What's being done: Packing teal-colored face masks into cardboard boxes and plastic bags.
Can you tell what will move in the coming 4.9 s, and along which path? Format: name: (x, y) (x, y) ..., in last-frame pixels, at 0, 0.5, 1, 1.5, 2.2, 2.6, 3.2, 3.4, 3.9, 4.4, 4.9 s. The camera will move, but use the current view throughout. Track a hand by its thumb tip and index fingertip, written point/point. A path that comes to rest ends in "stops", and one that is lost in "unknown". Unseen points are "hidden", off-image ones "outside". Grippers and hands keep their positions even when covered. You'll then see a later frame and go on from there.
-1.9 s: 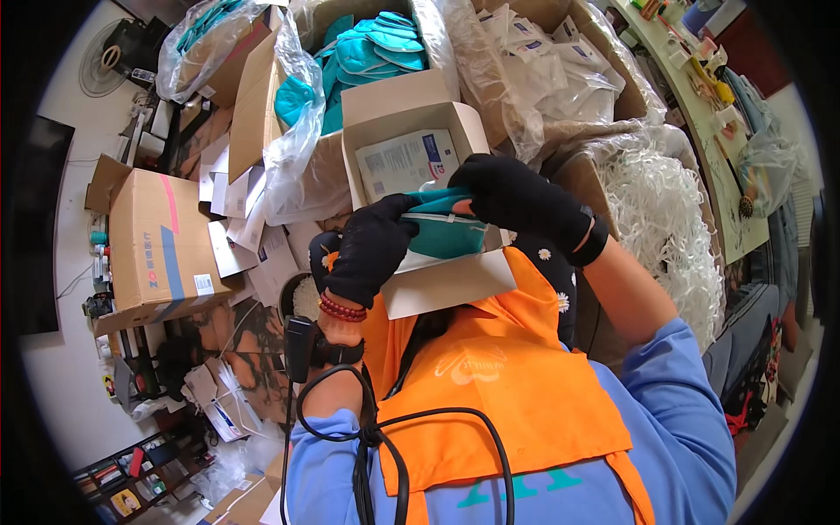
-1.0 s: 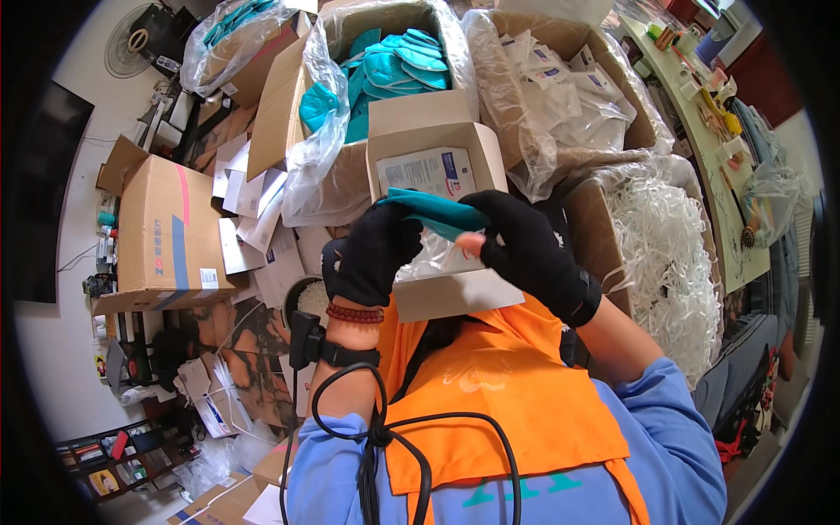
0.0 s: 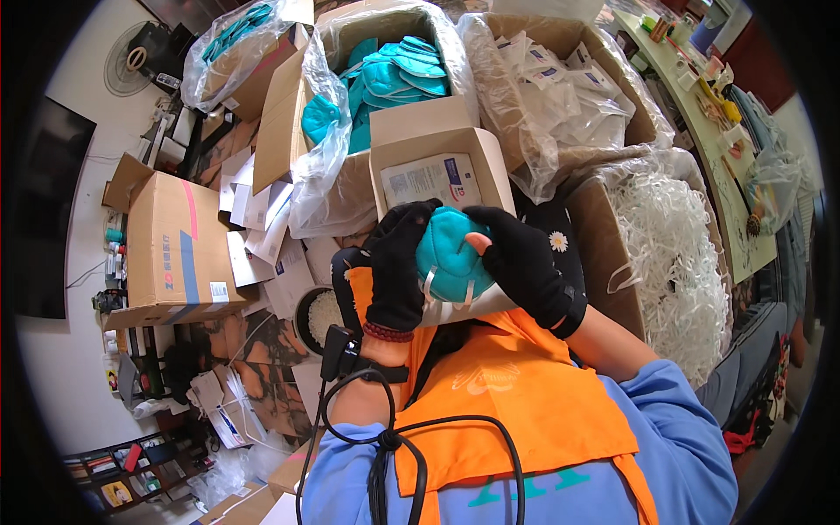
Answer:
stack of teal face masks: (453, 253) (475, 230) (540, 182) (535, 171) (540, 158) (561, 145) (515, 382) (508, 332) (552, 362) (691, 227) (545, 181)
left hand: (438, 223)/(440, 212) (468, 219)/(449, 186) (391, 221)/(395, 213) (447, 269)/(454, 250) (461, 267)/(473, 258) (453, 264)/(468, 279) (456, 283)/(458, 277) (452, 302)/(454, 288) (489, 393)/(502, 374) (311, 347)/(314, 348) (319, 318)/(304, 306)
right hand: (465, 241)/(475, 214) (477, 229)/(482, 220) (543, 161)/(531, 173) (548, 147)/(537, 160) (555, 136)/(545, 149) (576, 126)/(570, 136) (565, 392)/(485, 371) (498, 338)/(473, 323) (549, 352)/(506, 361) (666, 211)/(631, 203) (564, 155)/(555, 140)

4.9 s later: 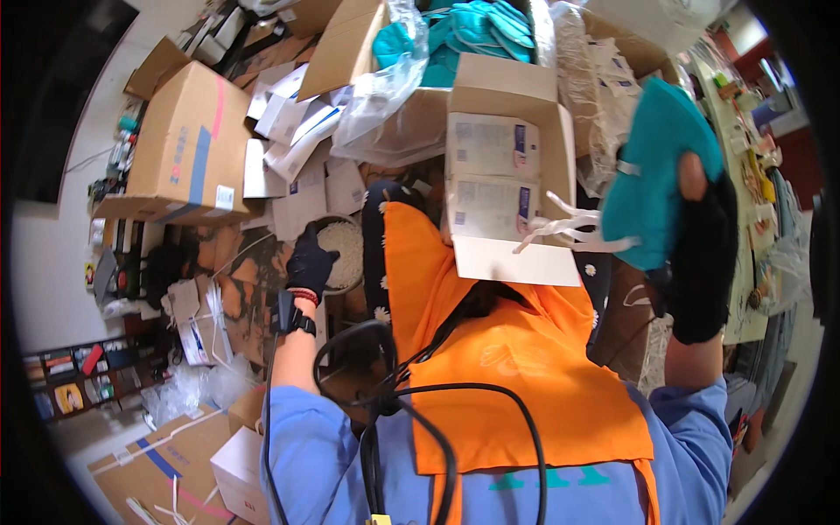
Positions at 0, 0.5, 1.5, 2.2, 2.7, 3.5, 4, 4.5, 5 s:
stack of teal face masks: (656, 173) (637, 129) (598, 299) (585, 383) (738, 231) (579, 195) (540, 247) (524, 291) (520, 256)
left hand: (334, 245)/(321, 228) (518, 208)/(528, 184) (519, 255)/(517, 249) (532, 382)/(549, 363) (300, 253)/(306, 248) (477, 221)/(486, 215) (535, 239)/(531, 200) (508, 290)/(521, 245) (509, 212)/(517, 202)
right hand: (691, 158)/(666, 143) (685, 107)/(647, 105) (633, 273)/(602, 237) (612, 376)/(566, 351) (761, 221)/(734, 206) (618, 168)/(578, 168) (587, 211)/(603, 172) (552, 298)/(542, 258) (564, 261)/(568, 259)

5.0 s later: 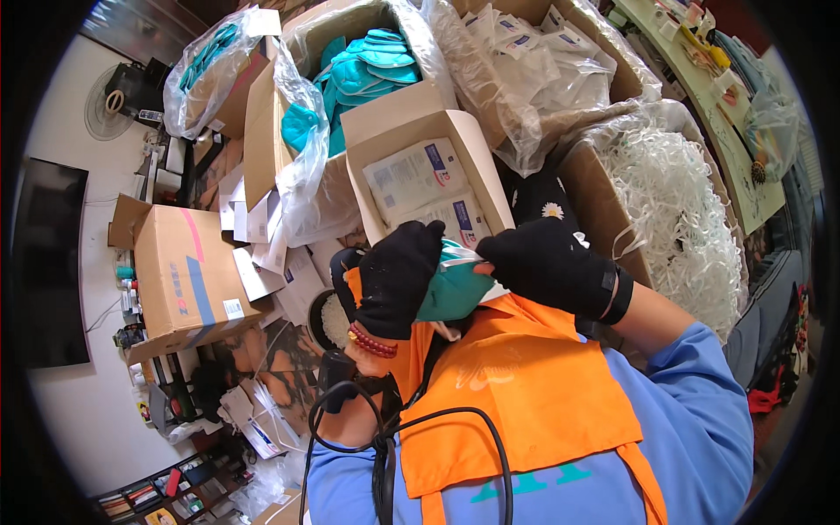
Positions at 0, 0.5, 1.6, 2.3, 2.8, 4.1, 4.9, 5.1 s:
stack of teal face masks: (453, 282) (449, 273) (413, 252) (418, 241) hidden (330, 36) hidden hidden
bunch of white elastic straps: hidden hidden hidden (461, 215) (445, 233) (537, 165) (757, 240) hidden
left hand: (429, 246)/(433, 232) (446, 206)/(445, 178) (405, 207)/(409, 171) (394, 190)/(400, 164) (432, 175)/(430, 139) (324, 49)/(332, 42) (433, 272)/(429, 223) (431, 271)/(429, 213)
right hand: (496, 268)/(499, 264) (429, 233)/(434, 249) (440, 256)/(431, 227) (480, 240)/(482, 229) (410, 220)/(417, 237) (514, 157)/(520, 178) (750, 234)/(760, 234) (742, 258)/(753, 266)

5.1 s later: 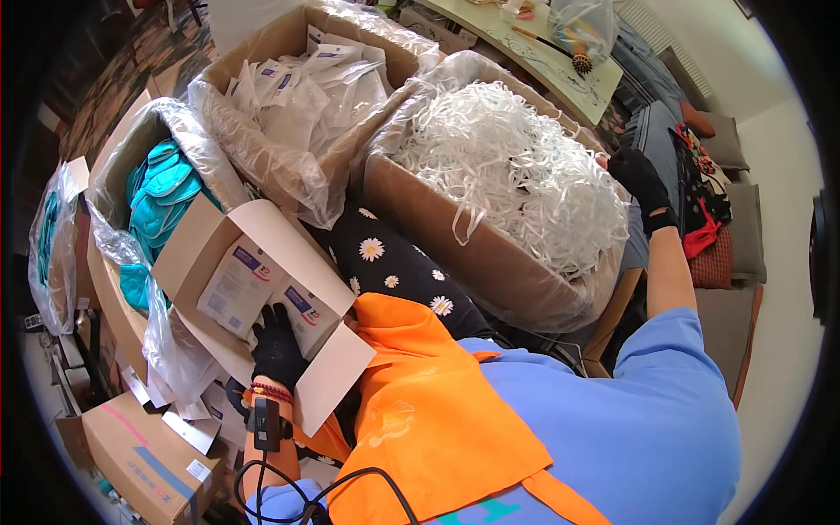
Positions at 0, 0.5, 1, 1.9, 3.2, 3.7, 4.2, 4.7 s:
white and clear mask packet: (295, 315) (267, 305) (269, 333) (296, 379) (331, 397) (384, 371) (373, 398) (373, 398)
white and clear mask packet: hidden hidden (278, 363) (278, 363) (278, 363) (278, 363) (284, 346) (280, 342)
left hand: (310, 354)/(276, 306) (246, 337)/(245, 327) (245, 345)/(235, 334) (229, 363)/(236, 361) (245, 323)/(243, 327) (303, 350)/(279, 321) (293, 335)/(276, 317) (290, 331)/(279, 318)
right hand: (601, 158)/(617, 157) (617, 148)/(621, 139) (336, 252)/(301, 228) (249, 359)/(251, 347) (370, 453)/(371, 445) (379, 426)/(365, 419) (303, 331)/(282, 317) (314, 325)/(295, 313)

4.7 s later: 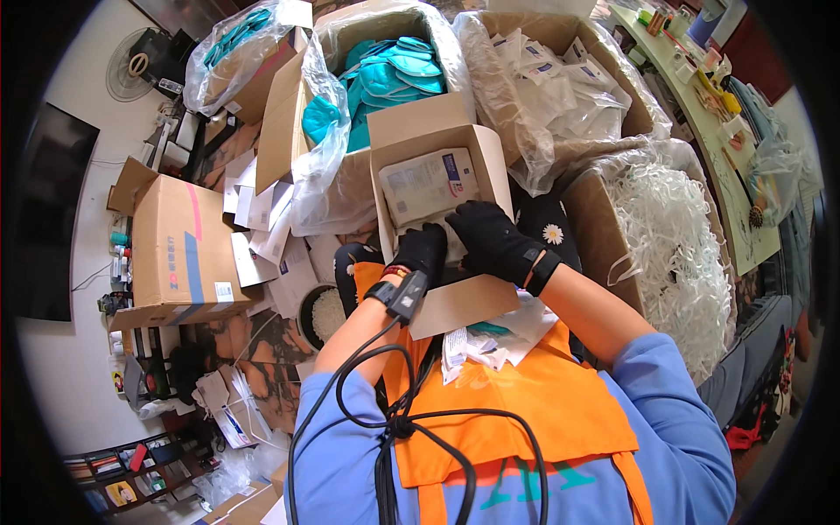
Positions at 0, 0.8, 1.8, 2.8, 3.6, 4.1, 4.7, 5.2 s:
white and clear mask packet: (446, 239) (436, 231) (433, 242) (442, 216) (440, 227) (448, 258) (466, 242) (456, 246)
left hand: (431, 247)/(430, 231) (402, 223)/(404, 200) (428, 207)/(429, 210) (423, 254)/(419, 227) (448, 225)/(453, 221) (412, 194)/(404, 197) (419, 211)/(421, 173) (408, 189)/(409, 180)
right hand: (467, 254)/(460, 233) (458, 213)/(452, 186) (440, 225)/(434, 216) (458, 207)/(436, 201) (456, 236)/(456, 233) (454, 291)/(464, 284) (436, 289)/(422, 275) (460, 213)/(452, 184)

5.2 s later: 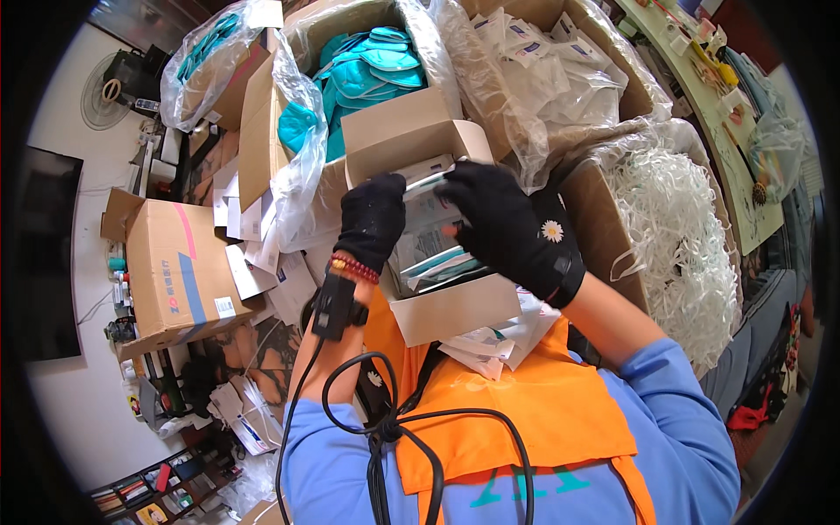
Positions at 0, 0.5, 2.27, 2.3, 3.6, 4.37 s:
white and clear mask packet: (428, 190) (432, 247) (436, 273) (438, 271) (463, 259) hidden
white and clear mask packet: hidden (413, 183) (429, 189) (429, 188) (433, 235) (430, 232)
left hand: (400, 197)/(400, 187) (392, 214)/(393, 213) (414, 213)/(419, 179) (413, 213)/(419, 177) (403, 201)/(402, 200) (416, 197)/(416, 188)
right hand: (454, 225)/(444, 196) (442, 213)/(445, 204) (442, 299)/(446, 271) (442, 301)/(448, 276) (429, 203)/(424, 201) (447, 253)/(445, 249)

